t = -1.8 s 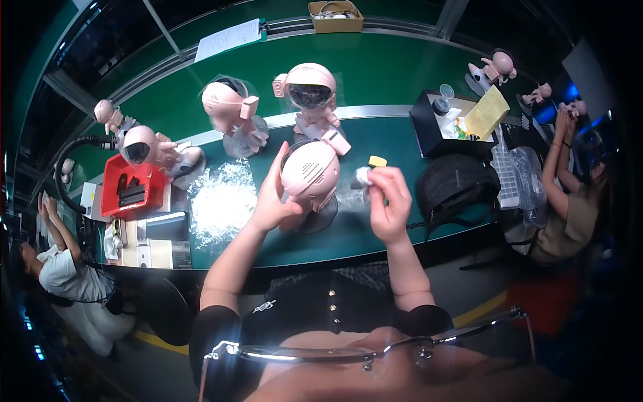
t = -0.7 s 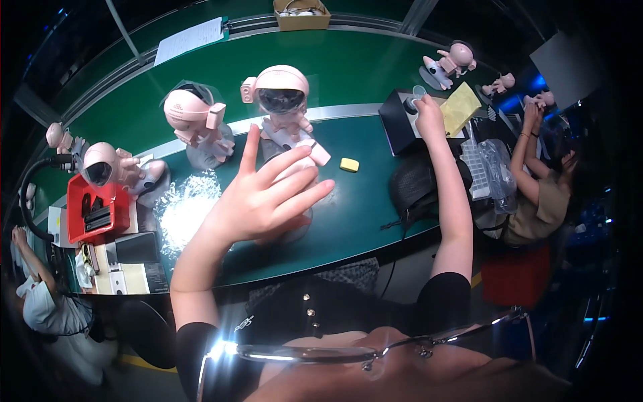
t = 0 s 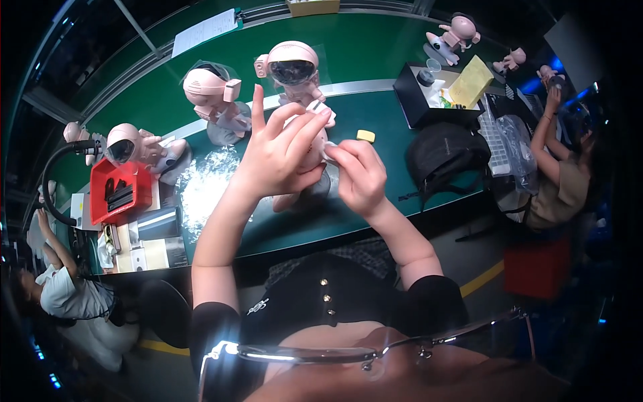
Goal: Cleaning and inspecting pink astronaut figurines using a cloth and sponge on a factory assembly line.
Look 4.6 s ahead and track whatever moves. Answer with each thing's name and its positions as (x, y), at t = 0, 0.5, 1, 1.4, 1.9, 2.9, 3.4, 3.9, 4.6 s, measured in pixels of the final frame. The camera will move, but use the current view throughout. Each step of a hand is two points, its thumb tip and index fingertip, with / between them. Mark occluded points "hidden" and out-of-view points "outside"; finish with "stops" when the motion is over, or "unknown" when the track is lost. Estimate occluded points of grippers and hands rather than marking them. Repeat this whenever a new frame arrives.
pink astronaut figurine: (304, 156) (305, 157) (305, 157) (308, 152) (293, 155) (306, 154) (307, 154) (310, 151) (331, 164)
white cloth: (331, 152) (328, 149) (323, 146) (337, 155) (322, 170) (299, 192) (315, 194) (323, 199) (316, 227)
left hand: (318, 163)/(333, 114) (321, 161)/(335, 113) (321, 157)/(333, 113) (325, 167)/(325, 113) (301, 198)/(287, 169) (295, 192)/(291, 163) (286, 194)/(291, 164) (285, 191)/(294, 166) (317, 233)/(311, 219)
right hand: (342, 156)/(332, 147) (339, 159)/(331, 147) (336, 158)/(329, 146) (348, 161)/(342, 150) (326, 177)/(319, 165) (313, 193)/(307, 185) (321, 181)/(316, 175) (329, 188)/(325, 181) (329, 236)/(324, 228)

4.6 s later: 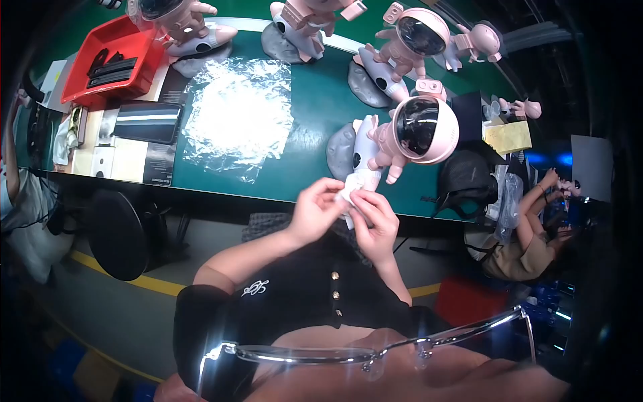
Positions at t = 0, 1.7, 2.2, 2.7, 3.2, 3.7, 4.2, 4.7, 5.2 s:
pink astronaut figurine: (394, 141) (398, 148) (396, 139) (389, 135) (385, 135) (385, 134) (364, 125) (388, 118) (440, 137)
white cloth: (349, 194) (349, 160) (367, 118) (367, 120) (346, 185) (343, 174) (296, 128) stops
left hand: (347, 200)/(345, 183) (333, 187)/(347, 170) (360, 141)/(374, 124) (354, 145)/(367, 129) (340, 201)/(346, 192) (334, 194)/(342, 182) (315, 165)/(317, 143) (301, 165)/(305, 148) (291, 161)/(294, 145)
right hand: (358, 209)/(359, 199) (363, 201)/(364, 171) (359, 198)/(369, 172) (357, 190)/(383, 168) (366, 190)/(383, 171) (393, 185)/(388, 172) (372, 178)/(424, 137) (393, 178)/(403, 128) (435, 190)/(411, 132)

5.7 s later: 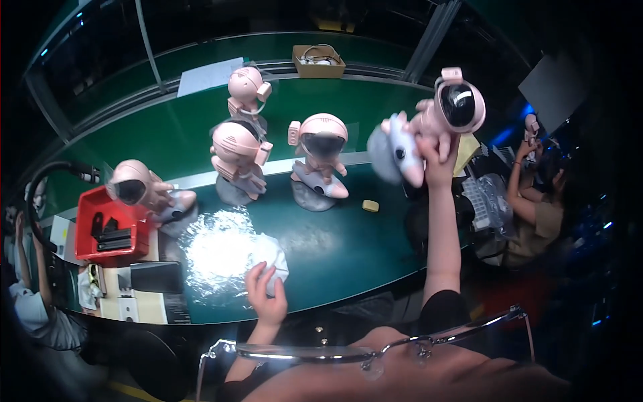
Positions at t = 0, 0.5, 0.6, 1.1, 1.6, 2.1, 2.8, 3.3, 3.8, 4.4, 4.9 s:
pink astronaut figurine: (430, 126) (359, 86) (363, 86) (351, 93) stops
pink astronaut figurine: (246, 103) (246, 103) (246, 103) (205, 106) (167, 67) (226, 224) (329, 223) (338, 220) (342, 231) (334, 247) (334, 247)
pink astronaut helmet head: (245, 83) (245, 83) (245, 83) (203, 92) (147, 50) (196, 202) (344, 203) (349, 204) (351, 214) (382, 201) (383, 196)
clear plastic film: hidden hidden hidden hidden (164, 31) (191, 181) (313, 198) (262, 230) (221, 257) hidden hidden
left hand: (276, 282)/(271, 271) (201, 194)/(174, 166) (204, 128)/(187, 95) (223, 112)/(210, 94) (165, 69)/(153, 65) (236, 226)/(229, 172) (287, 189)/(297, 179) (241, 233)/(241, 223) (205, 263)/(186, 253) (282, 274)/(279, 258) (258, 264)/(260, 258)
right hand: (414, 139)/(436, 116) (335, 102)/(361, 85) (334, 104)/(358, 86) (348, 138)/(361, 121) (361, 152)/(368, 137) (325, 246)/(323, 210) (328, 251)/(346, 240) (326, 254)/(343, 238) (338, 264)/(394, 196) (415, 202)/(388, 185) (395, 217)/(404, 174)

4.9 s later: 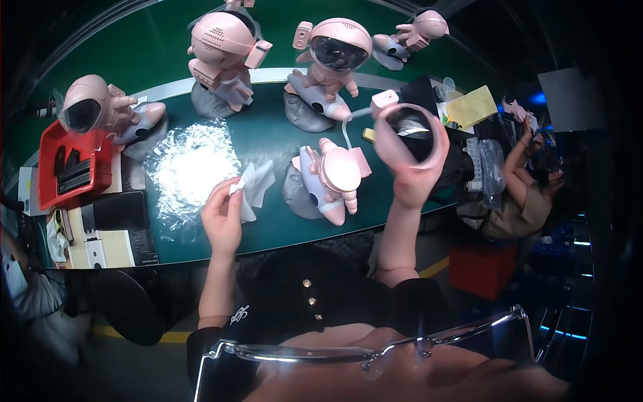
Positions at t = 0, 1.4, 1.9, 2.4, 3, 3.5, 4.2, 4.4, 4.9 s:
pink astronaut figurine: (330, 179) (340, 167) (338, 162) (339, 163) (334, 163) (334, 163) (333, 169) (330, 167) (331, 161)
white cloth: (253, 187) (290, 145) (277, 153) (280, 173) (364, 189) (342, 175) (352, 158) (349, 160) (341, 167)
pink astronaut helmet head: (410, 138) (356, 156) (357, 152) (355, 151) (350, 147) (350, 147) (341, 145) (339, 143) (332, 142)
left hand: (238, 191)/(240, 183) (319, 167)/(310, 140) (321, 208)/(292, 157) (317, 229)/(298, 175) (335, 237)/(338, 224) (295, 203)/(276, 173) (322, 209)/(300, 164) (325, 208)/(313, 169) (325, 207)/(315, 169)
right hand: (416, 165)/(428, 116) (342, 191)/(334, 182) (342, 184)/(334, 173) (341, 182)/(334, 172) (371, 193)/(375, 182) (352, 186)/(351, 181) (361, 170)/(363, 153) (349, 163)/(347, 139) (352, 154)/(339, 135)

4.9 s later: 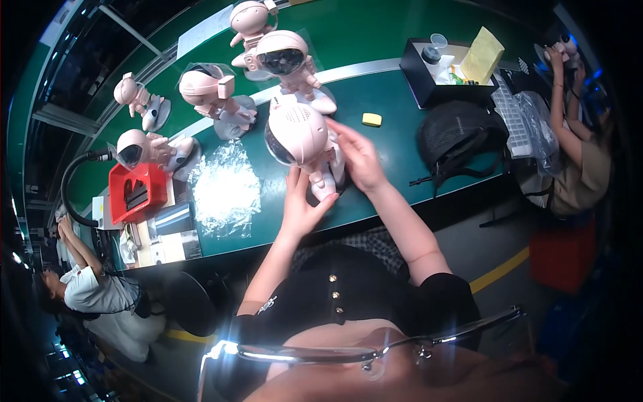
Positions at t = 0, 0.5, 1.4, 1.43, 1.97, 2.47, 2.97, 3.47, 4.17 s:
pink astronaut figurine: (311, 151) (310, 149) (311, 155) (311, 155) (311, 155) (310, 153) (317, 149) (338, 108) outside
pink astronaut figurine: (252, 35) (252, 35) (252, 35) (252, 35) (211, 57) (154, 41) (126, 198) (212, 182) (219, 177)
white cloth: (337, 156) (347, 168) (362, 174) (362, 174) (368, 177) hidden hidden hidden hidden
pink astronaut helmet head: (295, 134) (303, 132) (301, 135) (301, 135) (301, 135) (301, 134) (311, 126) (340, 39) outside
left hand: (334, 197)/(316, 163) (339, 198)/(316, 159) (151, 86)/(145, 77) (150, 76)/(144, 69) (212, 57)/(227, 52) (153, 42)/(153, 47) (145, 195)/(142, 187) (212, 188)/(207, 185) (212, 219)/(192, 211)
right hand: (338, 141)/(325, 127) (351, 176)/(347, 166) (348, 177)/(340, 165) (351, 179)/(342, 167) (368, 184)/(369, 160) (316, 196)/(331, 163) (324, 176)/(333, 164) (401, 140)/(385, 101) (427, 17)/(412, 8)

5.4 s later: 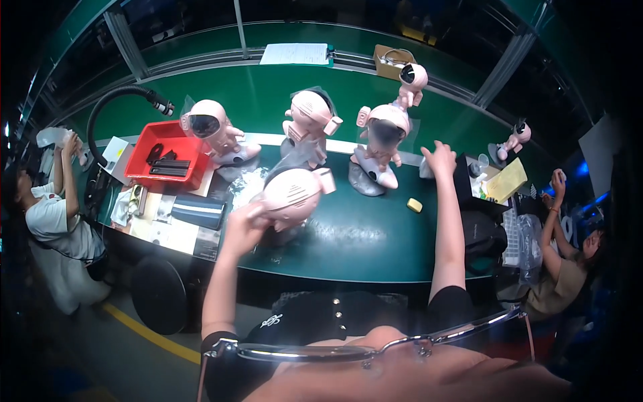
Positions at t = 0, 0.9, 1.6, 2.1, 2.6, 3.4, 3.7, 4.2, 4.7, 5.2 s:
pink astronaut figurine: (289, 204) (388, 213) (380, 239) (387, 237) (385, 242) (381, 235) (379, 237) (388, 239) (400, 242) (401, 243)
white cloth: (427, 167) (438, 188) (431, 182) (437, 206) (403, 182) (433, 195) (433, 189) stops
small yellow sponge: (414, 205) (414, 205) (414, 205) (414, 205) (414, 205) (414, 205) (412, 205) (428, 203) (414, 203) (412, 185)
clear plastic film: (294, 163) (375, 197) (266, 211) hidden hidden hidden hidden hidden hidden hidden
left hand: (268, 220)/(272, 209) (398, 239)/(367, 176) (279, 227)/(245, 190) (395, 259)/(383, 178) (401, 252)/(367, 166) (397, 251)/(368, 164) (393, 252)/(373, 165) (392, 250)/(395, 180) (399, 247)/(394, 179) (401, 253)/(393, 187)
right hand: (426, 144)/(437, 143) (363, 233)/(413, 193) (429, 199)/(440, 183) (445, 206)/(449, 211) (414, 200)/(400, 191) (428, 206)/(428, 199) (414, 214)/(418, 205) (437, 221)/(434, 206) (427, 226)/(416, 206) (426, 223)/(416, 196)

